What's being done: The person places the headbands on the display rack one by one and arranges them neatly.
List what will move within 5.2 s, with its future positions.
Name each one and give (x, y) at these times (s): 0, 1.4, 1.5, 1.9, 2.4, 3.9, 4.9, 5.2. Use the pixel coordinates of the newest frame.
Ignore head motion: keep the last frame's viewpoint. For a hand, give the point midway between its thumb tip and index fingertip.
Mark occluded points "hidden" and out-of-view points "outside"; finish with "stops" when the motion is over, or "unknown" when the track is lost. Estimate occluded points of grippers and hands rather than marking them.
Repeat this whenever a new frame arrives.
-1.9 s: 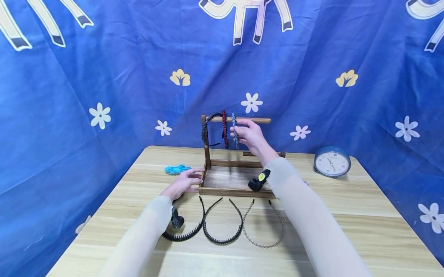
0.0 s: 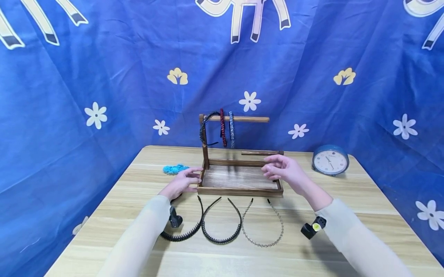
thin silver beaded headband: (264, 245) (264, 245) (263, 245) (263, 247) (263, 249) (271, 210) (302, 179) (312, 170)
right hand: (254, 164) (260, 242) (260, 245) (262, 250) (266, 247) (267, 223) (298, 196) (307, 187)

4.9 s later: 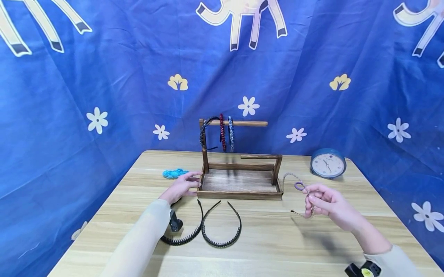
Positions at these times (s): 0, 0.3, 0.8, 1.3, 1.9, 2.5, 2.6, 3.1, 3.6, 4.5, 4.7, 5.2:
thin silver beaded headband: (300, 182) (310, 173) (314, 157) (308, 141) (294, 126) (274, 126) (268, 126) (252, 130) (243, 132) stops
right hand: (297, 198) (306, 188) (306, 169) (297, 149) (280, 128) (260, 122) (255, 121) (237, 123) (228, 125) (228, 128) (234, 130) (245, 140)

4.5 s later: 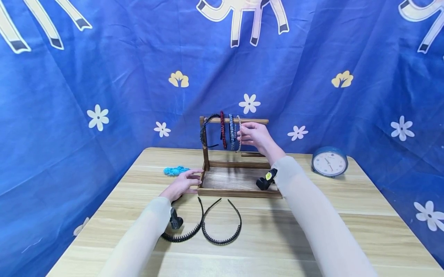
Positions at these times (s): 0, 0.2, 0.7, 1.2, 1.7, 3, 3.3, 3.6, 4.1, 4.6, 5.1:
black toothed headband: (222, 242) (222, 242) (222, 242) (222, 242) (222, 242) (222, 242) (221, 243) (224, 243) (228, 232) (238, 214) (253, 205)
right hand: (229, 126) (235, 128) (246, 138) (249, 159) (245, 181) (218, 234) (217, 240) (221, 243) (227, 234) (237, 218) (254, 207)

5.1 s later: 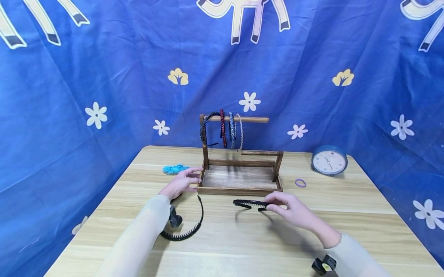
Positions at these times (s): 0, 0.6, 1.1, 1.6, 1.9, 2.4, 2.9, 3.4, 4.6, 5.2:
black toothed headband: (253, 204) (284, 190) (306, 179) (313, 163) (317, 149) (310, 134) (294, 125) (277, 121) (249, 126) (248, 126)
right hand: (254, 206) (286, 196) (307, 187) (312, 175) (312, 162) (300, 145) (283, 132) (267, 127) (237, 128) (238, 129)

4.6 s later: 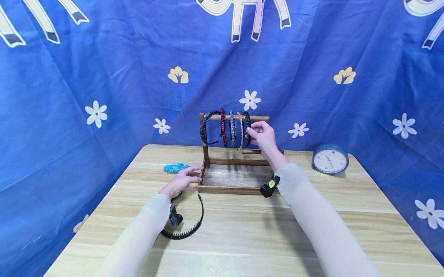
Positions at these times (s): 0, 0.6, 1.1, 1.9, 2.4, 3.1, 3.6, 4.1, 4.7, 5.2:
wide black toothed headband: (181, 236) (181, 236) (181, 236) (181, 236) (181, 236) (181, 236) (180, 236) (184, 240) (195, 229) (214, 216)
left hand: (189, 174) (189, 174) (189, 174) (189, 174) (181, 172) (163, 176) (154, 178) (157, 177) (171, 178) (180, 179)
right hand: (238, 127) (238, 128) (246, 133) (242, 156) (223, 176) (184, 212) (176, 232) (188, 235) (198, 227) (216, 219)

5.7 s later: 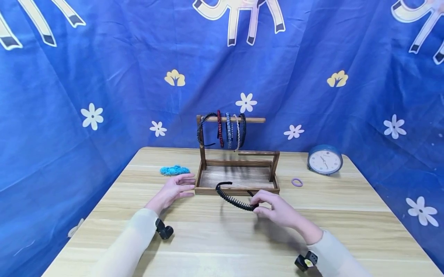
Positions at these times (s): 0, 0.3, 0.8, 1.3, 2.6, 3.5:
wide black toothed headband: (236, 202) (253, 194) (292, 170) (307, 148) (268, 122) hidden
right hand: (240, 209) (258, 203) (294, 184) (306, 163) (261, 132) unknown

